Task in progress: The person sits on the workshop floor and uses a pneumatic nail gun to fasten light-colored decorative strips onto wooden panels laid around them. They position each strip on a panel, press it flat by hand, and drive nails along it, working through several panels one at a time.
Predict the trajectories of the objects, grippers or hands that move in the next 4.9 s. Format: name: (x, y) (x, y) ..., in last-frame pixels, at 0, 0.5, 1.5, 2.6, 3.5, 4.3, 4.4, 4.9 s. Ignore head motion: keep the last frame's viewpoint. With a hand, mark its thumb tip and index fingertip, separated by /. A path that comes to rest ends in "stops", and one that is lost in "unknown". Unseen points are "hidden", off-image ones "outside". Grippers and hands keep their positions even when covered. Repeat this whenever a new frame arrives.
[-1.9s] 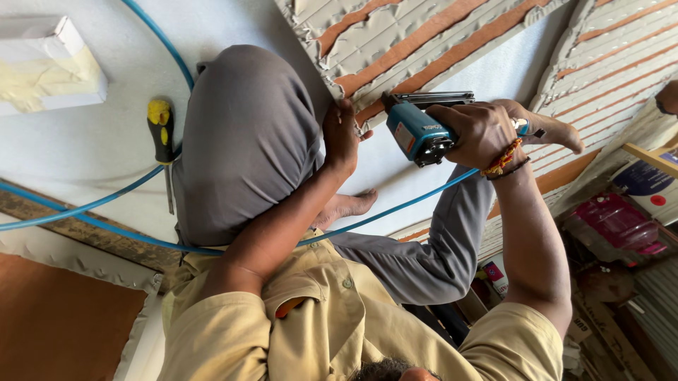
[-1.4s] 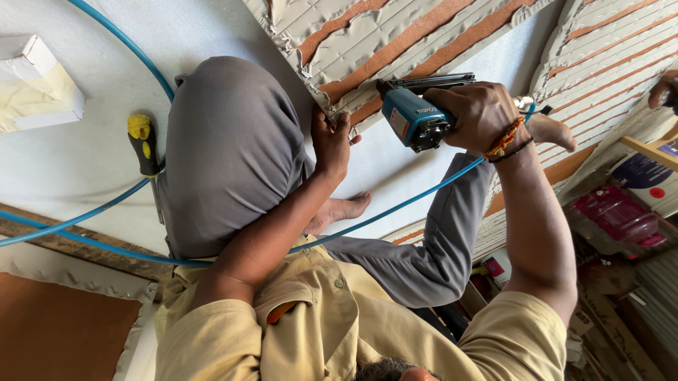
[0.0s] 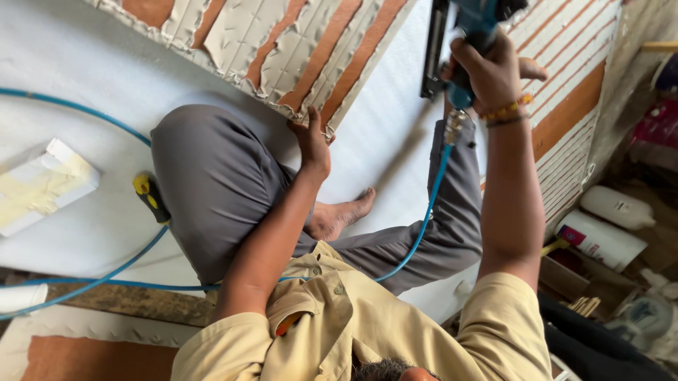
blue pneumatic nail gun: (468, 37) (410, 32) (414, 43) (386, 51) (384, 129) (378, 131) stops
large wooden panel with cream stripes: (278, 44) (258, 26) stops
narrow wooden strip with cream edging: hidden hidden hidden hidden (490, 227) (454, 215) stops
left hand: (311, 109)/(298, 111) (352, 119)/(337, 64) (333, 94)/(358, 42) (323, 105)/(335, 33) (325, 98)/(326, 42) (327, 147)/(335, 128) (331, 154)/(338, 136) (341, 166)/(356, 137)
right hand: (457, 45)/(460, 40) (410, 27)/(406, 33) (407, 37)/(400, 45) (371, 54)/(369, 60) (402, 126)/(386, 125) (437, 232)/(443, 240) (425, 229)/(433, 239) (432, 220)/(440, 230)

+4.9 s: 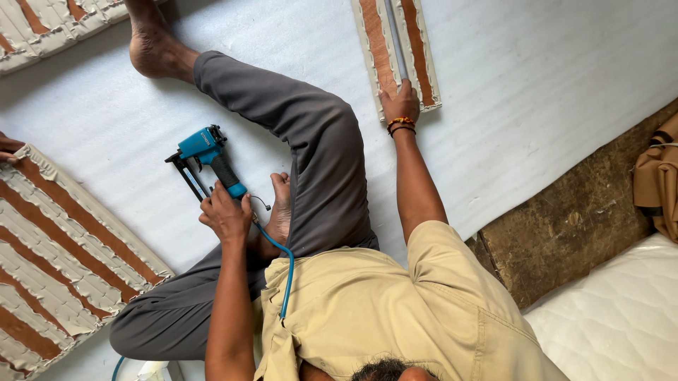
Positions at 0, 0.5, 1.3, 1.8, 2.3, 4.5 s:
narrow wooden strip with cream edging: (378, 51) (366, 51) (114, 187) (98, 195) (93, 189) (108, 198)
left hand: (249, 197)/(217, 182) (238, 204)/(213, 187) (155, 204)/(133, 204) (51, 178)/(13, 170) (54, 174)/(25, 161) unknown
right hand: (376, 87)/(404, 72) (360, 71)/(386, 58) (82, 159)/(18, 124) (93, 181)/(100, 154) (102, 177)/(94, 149) (109, 174)/(92, 149)

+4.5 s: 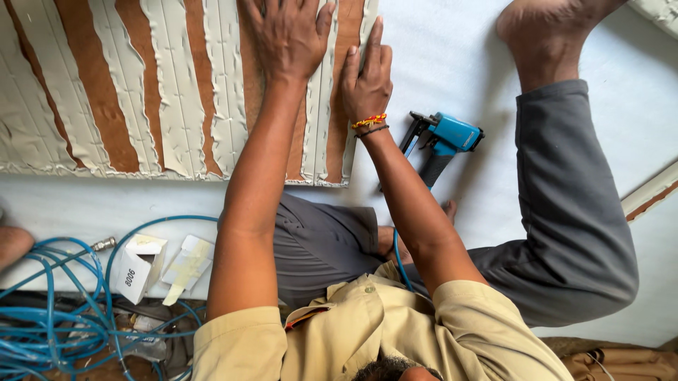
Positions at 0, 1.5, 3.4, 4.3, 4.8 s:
narrow wooden strip with cream edging: (346, 85) (349, 70) (344, 125) (343, 123) (342, 101)
right hand: (355, 50)/(385, 19) (351, 42)/(383, 9) (326, 180)/(345, 142) (316, 183)/(344, 140) (313, 177)/(337, 147)

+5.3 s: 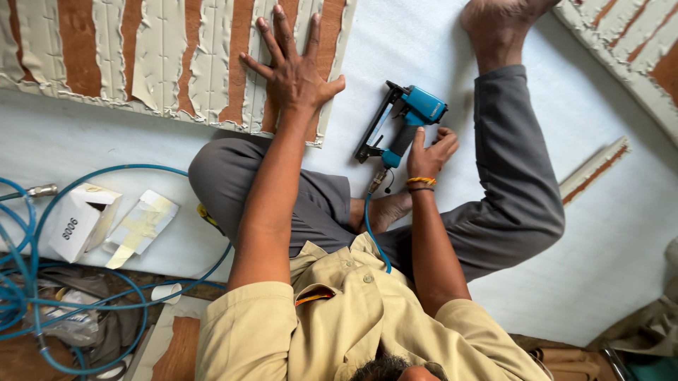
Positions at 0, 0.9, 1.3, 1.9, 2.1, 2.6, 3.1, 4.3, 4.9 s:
blue pneumatic nail gun: (405, 122) outside outside outside outside (360, 9) (377, 13) (347, 34) (427, 120)
left hand: (340, 76)/(315, 15) (350, 75)/(314, 13) (352, 75)/(310, 18) (358, 73)/(310, 17) (358, 74)/(313, 14) (363, 75)/(316, 13) (349, 71)/(319, 12) (332, 46)/(306, 8) (367, 101)/(319, 70)
right hand: (412, 124)/(429, 124) outside outside outside outside outside (367, 19)/(369, 21) (343, 49)/(348, 52) (419, 143)/(427, 125)

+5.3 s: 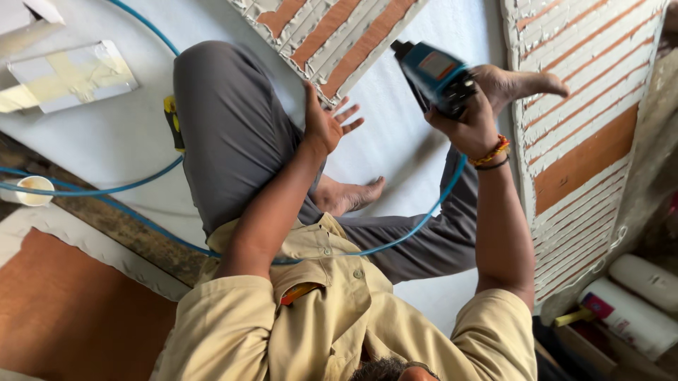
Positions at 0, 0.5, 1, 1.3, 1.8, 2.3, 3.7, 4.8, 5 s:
blue pneumatic nail gun: (436, 80) (372, 89) (365, 91) (366, 90) (383, 82) (389, 72) (411, 49) (434, 28) (434, 24)
large wooden panel with cream stripes: (323, 34) (327, 18) outside outside outside outside outside stops
narrow wooden strip with cream edging: (371, 42) (390, 39) (409, 19) (410, 22) (406, 28) (409, 27) (401, 23) (392, 31) (390, 35)
left hand: (308, 83)/(330, 88) (310, 94)/(331, 91) (326, 102)/(338, 97) (328, 102)/(337, 103) (329, 105)/(338, 104) (327, 110)/(336, 110) (317, 110)/(334, 105) stops
right hand: (428, 116)/(438, 88) (390, 98)/(369, 71) (390, 97)/(366, 76) (391, 93)/(367, 74) (405, 90)/(384, 68) (412, 78)/(388, 56) (432, 54)/(409, 31) (451, 32)/(439, 13) (451, 23)/(438, 11)

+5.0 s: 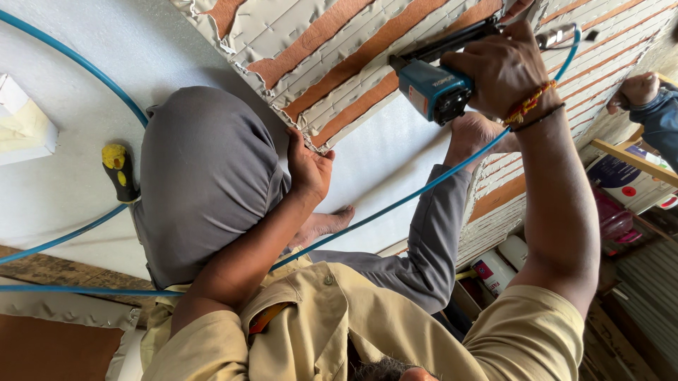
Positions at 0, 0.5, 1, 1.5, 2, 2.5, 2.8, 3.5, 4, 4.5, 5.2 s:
blue pneumatic nail gun: (443, 80) (510, 90) (409, 149) (394, 155) stops
large wooden panel with cream stripes: (334, 53) (322, 72) (327, 77) (431, 188) stops
narrow wooden strip with cream edging: hidden hidden (410, 253) (410, 253) (398, 249) (395, 252) (433, 255) (386, 110) (378, 84) (381, 77) (377, 74)
left hand: (287, 130)/(307, 118) (280, 117)/(295, 108) (295, 100)/(292, 96) (304, 132)/(301, 127) (294, 101)/(294, 97) (288, 94)/(289, 89) (325, 120)/(336, 107) (358, 133)/(355, 99) (435, 21)/outside (426, 28)/outside (426, 31)/outside
right hand: (459, 79)/(450, 65) (488, 110)/(502, 92) (423, 142)/(407, 143) (431, 209)/(433, 199) (387, 252)/(390, 262) (390, 252)/(388, 250) (420, 263)/(431, 262) (439, 135)/(491, 137) (404, 74)/(422, 73) (400, 69)/(423, 68) (399, 68)/(421, 64)

